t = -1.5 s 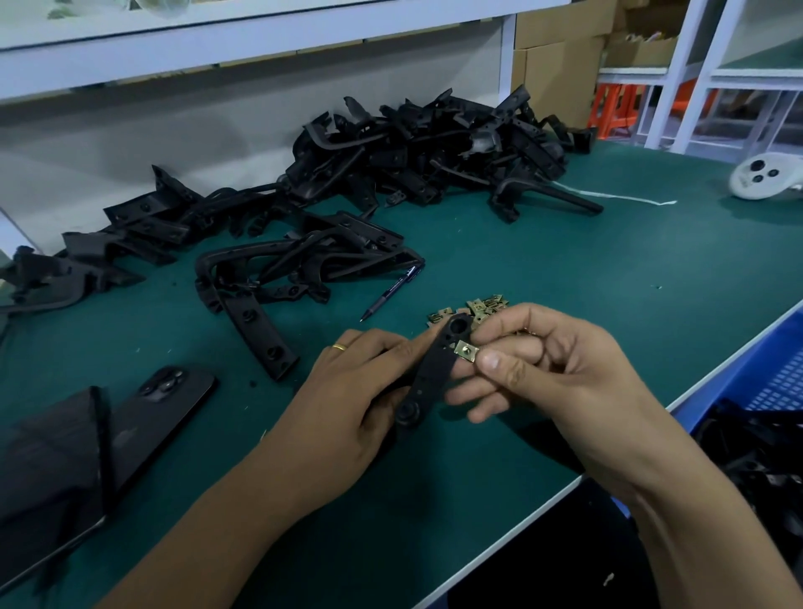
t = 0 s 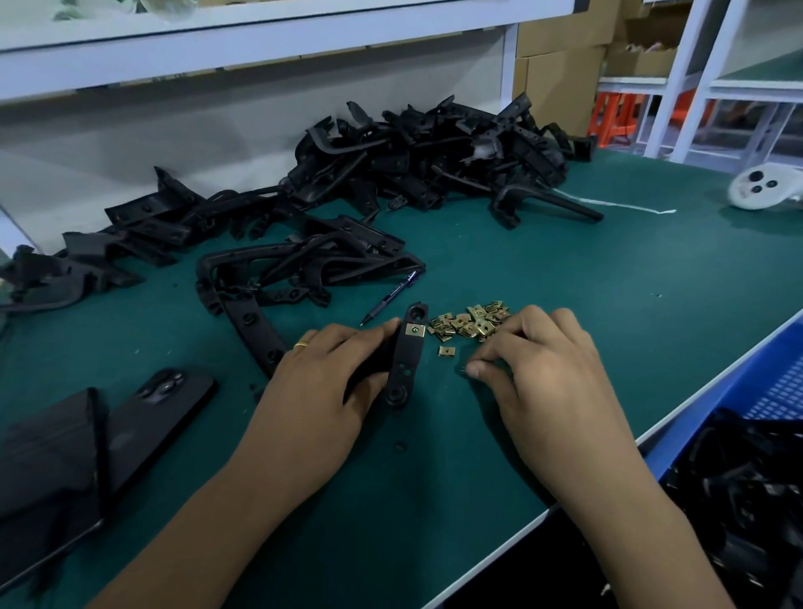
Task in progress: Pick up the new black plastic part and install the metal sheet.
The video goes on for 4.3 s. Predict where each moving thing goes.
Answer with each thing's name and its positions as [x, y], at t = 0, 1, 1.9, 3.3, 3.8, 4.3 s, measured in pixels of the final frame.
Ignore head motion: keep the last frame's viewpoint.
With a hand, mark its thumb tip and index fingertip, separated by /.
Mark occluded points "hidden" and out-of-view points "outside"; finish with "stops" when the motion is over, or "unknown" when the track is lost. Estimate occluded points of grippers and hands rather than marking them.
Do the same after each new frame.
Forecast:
black plastic bracket: [404, 357] [405, 346] [413, 350] [419, 379] [790, 252] hidden
black plastic bracket: [245, 314] [245, 314] [245, 314] [245, 314] [259, 322] [273, 329]
left hand: [378, 374]/[390, 317] [380, 367]/[394, 318] [385, 372]/[396, 323] [398, 390]/[427, 356] unknown
right hand: [472, 363]/[475, 368] [434, 365]/[436, 359] [434, 368]/[439, 360] [421, 396]/[422, 325] [776, 353]/[744, 332] [560, 326]/[558, 333]

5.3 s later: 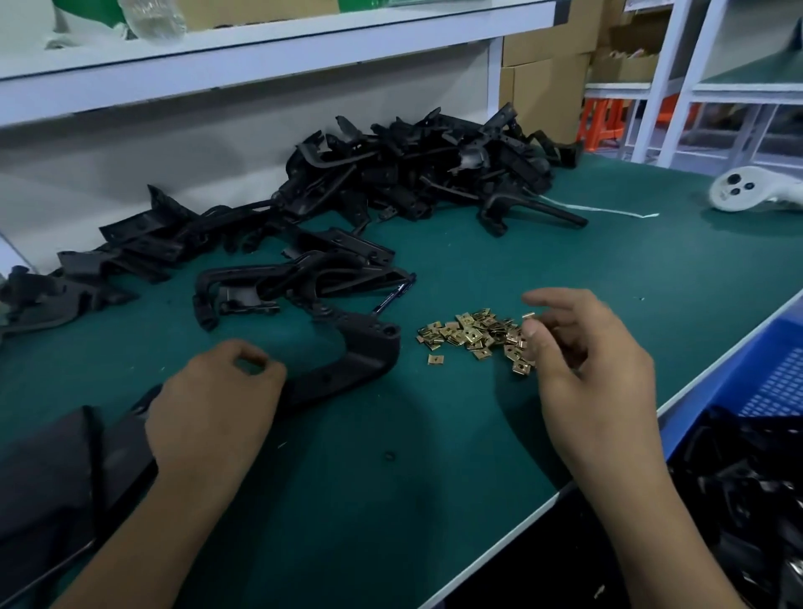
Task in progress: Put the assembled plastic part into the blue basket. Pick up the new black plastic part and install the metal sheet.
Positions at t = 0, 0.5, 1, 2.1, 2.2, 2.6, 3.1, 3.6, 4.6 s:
black plastic bracket: [341, 368] [369, 358] [391, 375] [413, 383] [413, 384] [425, 407] [385, 367] stops
brass metal clip: [528, 316] [511, 330] [455, 344] [432, 362] [432, 363] [438, 383] [385, 344] [387, 346] [381, 340]
brass metal clip: [435, 359] [435, 359] [435, 359] hidden hidden hidden hidden hidden [420, 392]
left hand: [272, 360]/[270, 365] [399, 371]/[323, 295] [428, 440]/[385, 311] [437, 471]/[409, 322] [432, 470]/[410, 324] [433, 499]/[434, 337] [411, 427]/[374, 310] stops
right hand: [527, 327]/[525, 305] [524, 325]/[541, 325] [464, 351]/[477, 346] [442, 367]/[441, 361] [441, 368]/[442, 354] [444, 396]/[459, 356] [432, 379]/[430, 347] [434, 374]/[434, 349] [426, 374]/[430, 382]

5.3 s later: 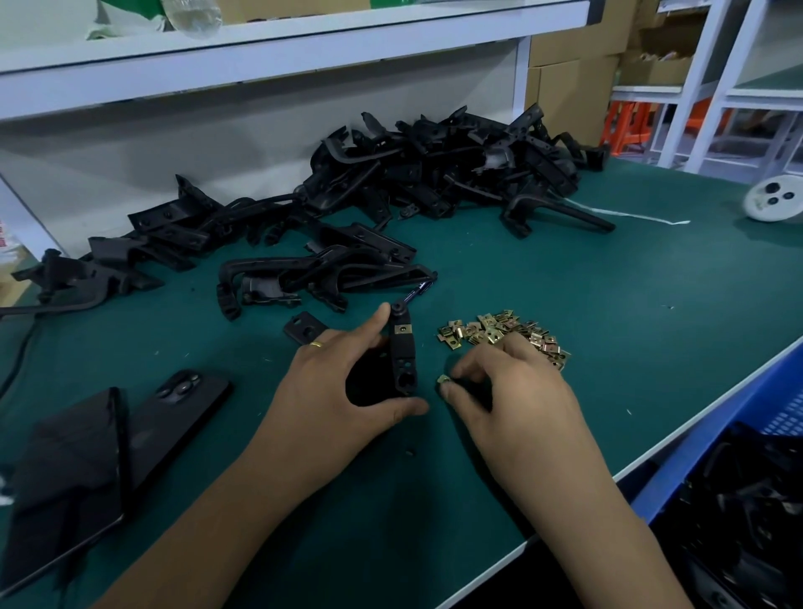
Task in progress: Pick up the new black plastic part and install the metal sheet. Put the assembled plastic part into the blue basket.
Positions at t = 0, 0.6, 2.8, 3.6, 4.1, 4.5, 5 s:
black plastic bracket: [399, 355] [411, 358] [771, 424] stops
black plastic bracket: hidden hidden hidden [371, 267] [340, 303] [315, 331] [282, 367]
left hand: [426, 416]/[388, 302] [433, 427]/[403, 310] unknown

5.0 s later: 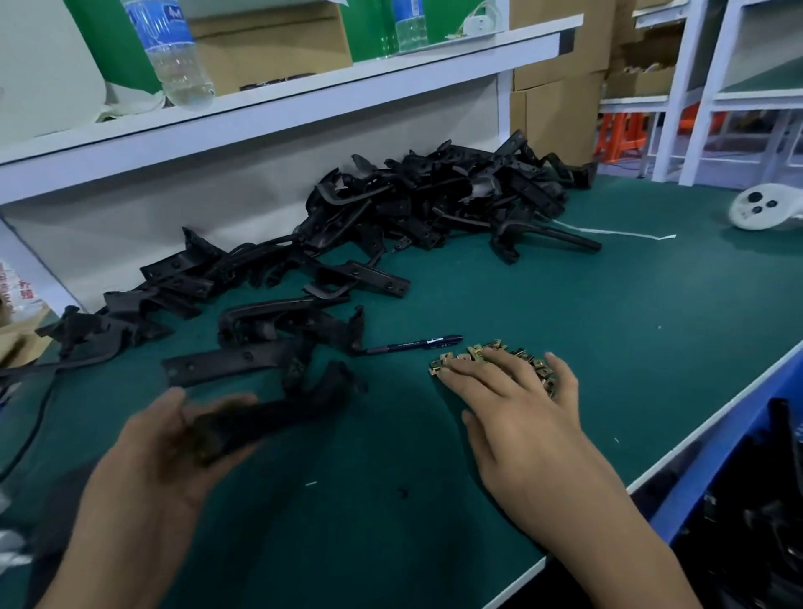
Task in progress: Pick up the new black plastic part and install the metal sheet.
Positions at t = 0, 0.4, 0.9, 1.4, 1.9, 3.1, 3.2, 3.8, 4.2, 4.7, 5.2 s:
black plastic bracket: [276, 414] [335, 423] [361, 388] [376, 407] [388, 407] [408, 434] [409, 441] [420, 455] [374, 391] [365, 383] [398, 401]
brass metal clip: hidden hidden hidden hidden [465, 384] [431, 409] [432, 413] [432, 422] [380, 358] [369, 352] [400, 369]
brass metal clip: hidden hidden hidden hidden [436, 395] [436, 395] [436, 395] [436, 395] [436, 395] [436, 419] [427, 406]
left hand: [188, 388]/[219, 410] [340, 445]/[307, 379] [373, 420]/[382, 374] [382, 426]/[379, 364] [391, 431]/[387, 344] [396, 439]/[406, 352] [400, 444]/[410, 357] [403, 450]/[427, 407] [386, 411]/[380, 395] [376, 420]/[366, 372] [377, 415]/[375, 340]
right hand: [475, 416]/[442, 372] [476, 423]/[436, 381] [487, 420]/[434, 373] [465, 426]/[428, 399] [470, 393]/[473, 385] [447, 413]/[438, 405] [450, 416]/[443, 388] [444, 421]/[424, 398] [456, 395]/[450, 379] [443, 423]/[443, 418] [444, 407]/[436, 405]

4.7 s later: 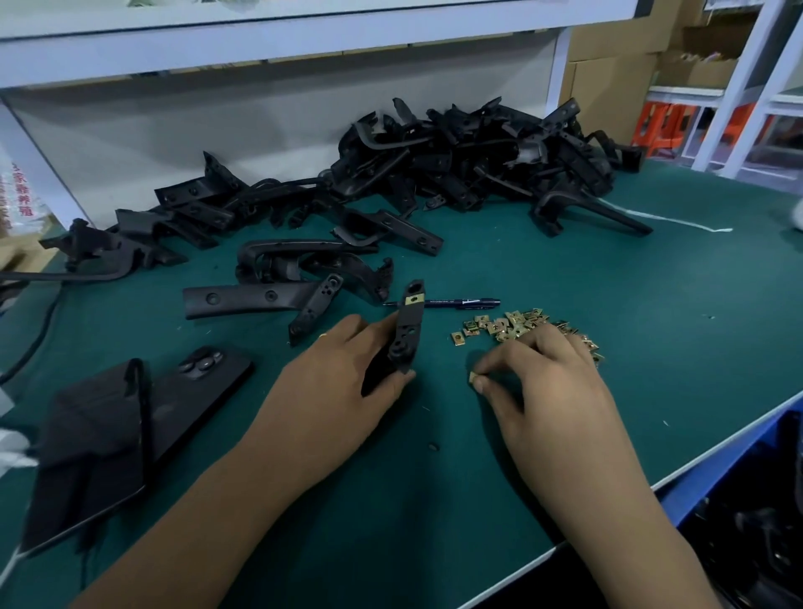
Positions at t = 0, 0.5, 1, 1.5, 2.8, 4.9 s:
black plastic bracket: [405, 330] [444, 352] [450, 357] [458, 373] [448, 360] hidden
brass metal clip: [414, 299] [452, 318] [457, 323] [472, 338] [464, 328] hidden
brass metal clip: [474, 378] [477, 361] [468, 374] [475, 395] [451, 379] hidden
left hand: [414, 370]/[407, 320] [422, 363]/[426, 284] [422, 364]/[429, 285] [435, 375]/[451, 301] [417, 375]/[452, 310] unknown
right hand: [479, 383]/[481, 378] [492, 364]/[485, 361] [483, 376]/[474, 378] [494, 402]/[485, 394] [458, 378]/[460, 401] unknown

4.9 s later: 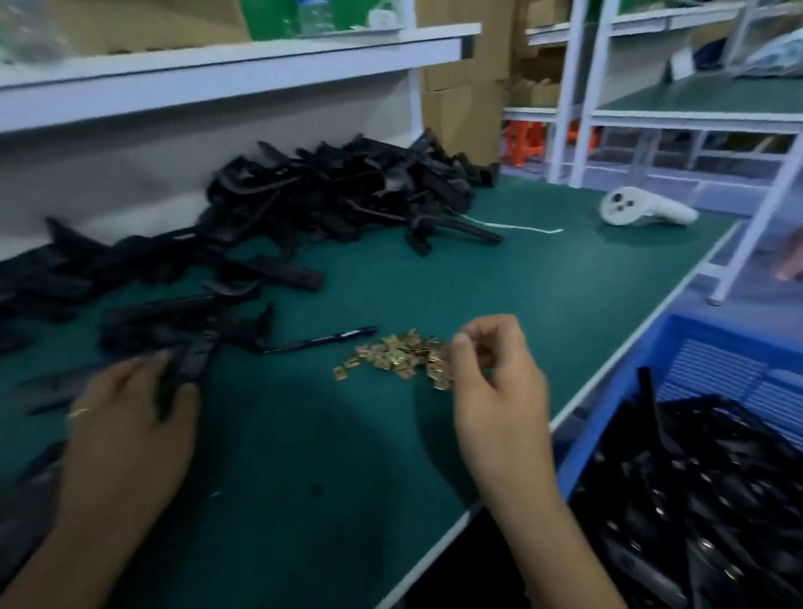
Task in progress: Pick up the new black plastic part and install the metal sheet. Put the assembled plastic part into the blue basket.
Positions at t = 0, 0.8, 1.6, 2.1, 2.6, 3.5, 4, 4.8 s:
black plastic bracket: hidden [273, 387] [257, 402] [281, 399] [328, 398] [334, 407] [279, 383] [319, 426]
brass metal clip: hidden hidden hidden hidden [359, 367] [360, 467] [360, 467] [341, 406]

